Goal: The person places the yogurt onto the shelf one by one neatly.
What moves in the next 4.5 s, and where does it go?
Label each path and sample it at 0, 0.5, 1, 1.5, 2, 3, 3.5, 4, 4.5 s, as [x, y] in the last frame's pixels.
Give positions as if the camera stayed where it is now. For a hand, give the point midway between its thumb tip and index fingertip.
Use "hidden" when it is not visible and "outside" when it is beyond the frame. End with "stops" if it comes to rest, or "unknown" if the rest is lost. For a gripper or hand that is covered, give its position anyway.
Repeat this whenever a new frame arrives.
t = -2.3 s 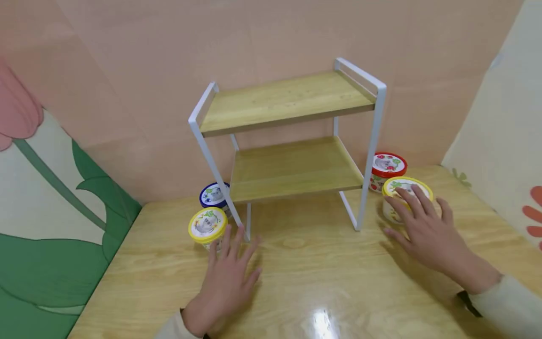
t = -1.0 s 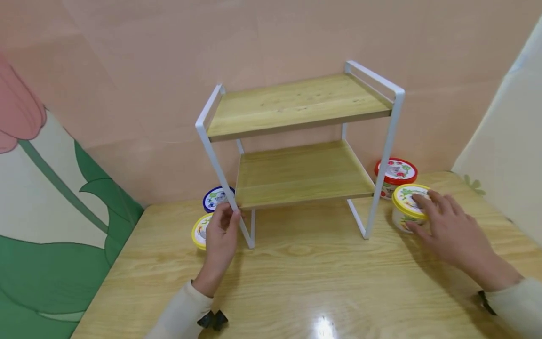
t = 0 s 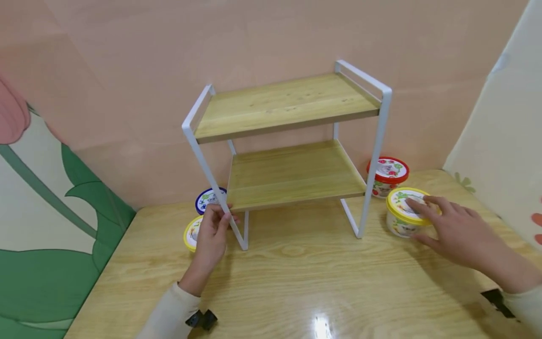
yellow-lidded yogurt tub: [407, 211] [409, 212] [410, 217] [412, 219] [413, 222] [417, 233] [417, 242] stops
right hand: [419, 220] [421, 217] [422, 222] [422, 225] [427, 221] [435, 230] [438, 239] [438, 232] [430, 241]

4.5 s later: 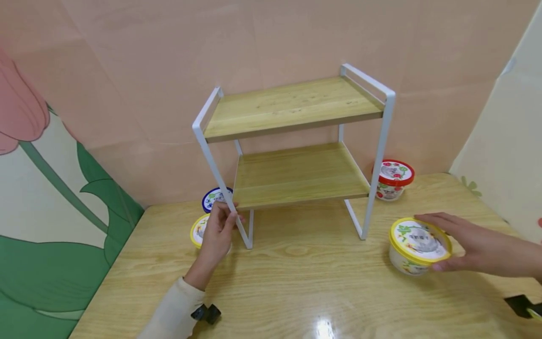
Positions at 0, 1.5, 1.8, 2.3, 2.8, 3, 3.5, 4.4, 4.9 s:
yellow-lidded yogurt tub: [418, 246] [379, 247] [367, 250] [353, 249] stops
right hand: [434, 243] [395, 246] [381, 248] [366, 248] stops

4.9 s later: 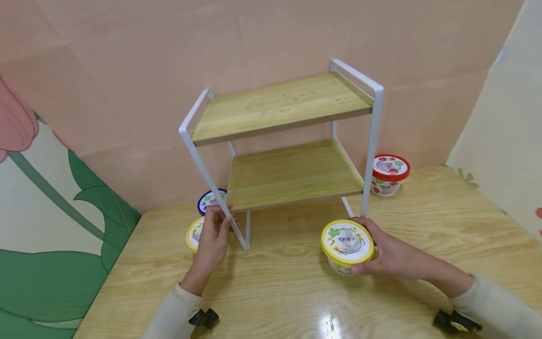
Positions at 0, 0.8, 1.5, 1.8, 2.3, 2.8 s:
yellow-lidded yogurt tub: [347, 247] [343, 249] [341, 246] [348, 234] [345, 218] [348, 181]
right hand: [360, 244] [356, 246] [356, 238] [362, 227] [358, 212] [362, 176]

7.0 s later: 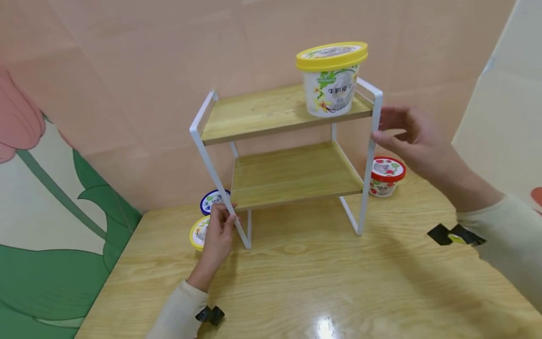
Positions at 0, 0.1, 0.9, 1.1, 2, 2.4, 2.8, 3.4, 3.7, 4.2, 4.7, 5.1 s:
red-lidded yogurt tub: [385, 176] [385, 176] [385, 176] [385, 176] [385, 176] [385, 176] [385, 176] [383, 173] [382, 174] [384, 176] [388, 183] [394, 191]
right hand: [384, 126] [383, 146] [376, 193] [377, 194] [377, 195] [386, 181] [388, 169] [393, 163] [393, 166] [394, 171] [398, 179] [404, 187]

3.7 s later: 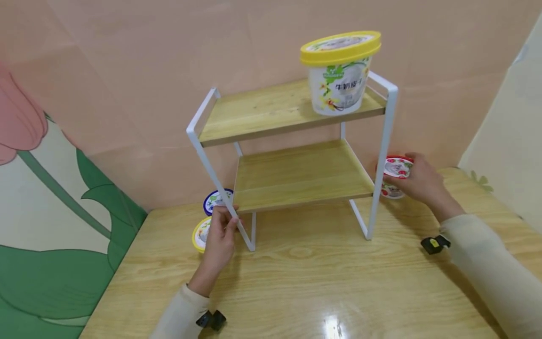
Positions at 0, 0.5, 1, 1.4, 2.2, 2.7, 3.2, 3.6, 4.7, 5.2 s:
red-lidded yogurt tub: [395, 176] [397, 179] [401, 186] [409, 196] [410, 200] [408, 200] [407, 203] [411, 213] [417, 223] [418, 222]
right hand: [407, 166] [408, 171] [413, 180] [419, 189] [420, 194] [420, 194] [423, 198] [423, 206] [432, 213] [431, 213]

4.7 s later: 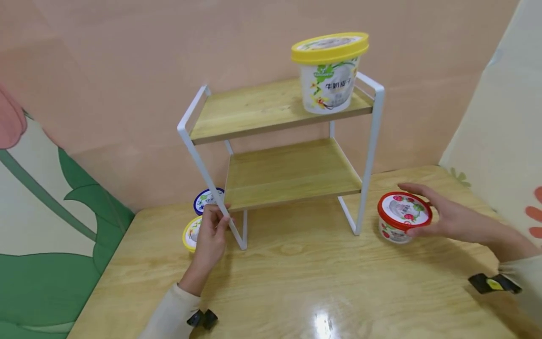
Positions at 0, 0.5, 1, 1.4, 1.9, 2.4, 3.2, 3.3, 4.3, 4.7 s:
red-lidded yogurt tub: [402, 217] [403, 216] [403, 231] [403, 237] [402, 238] [391, 238] [375, 241] [372, 241] [362, 244] [355, 244]
right hand: [416, 208] [414, 209] [416, 223] [416, 228] [421, 231] [409, 234] [390, 238] [388, 238] [375, 241] [369, 241]

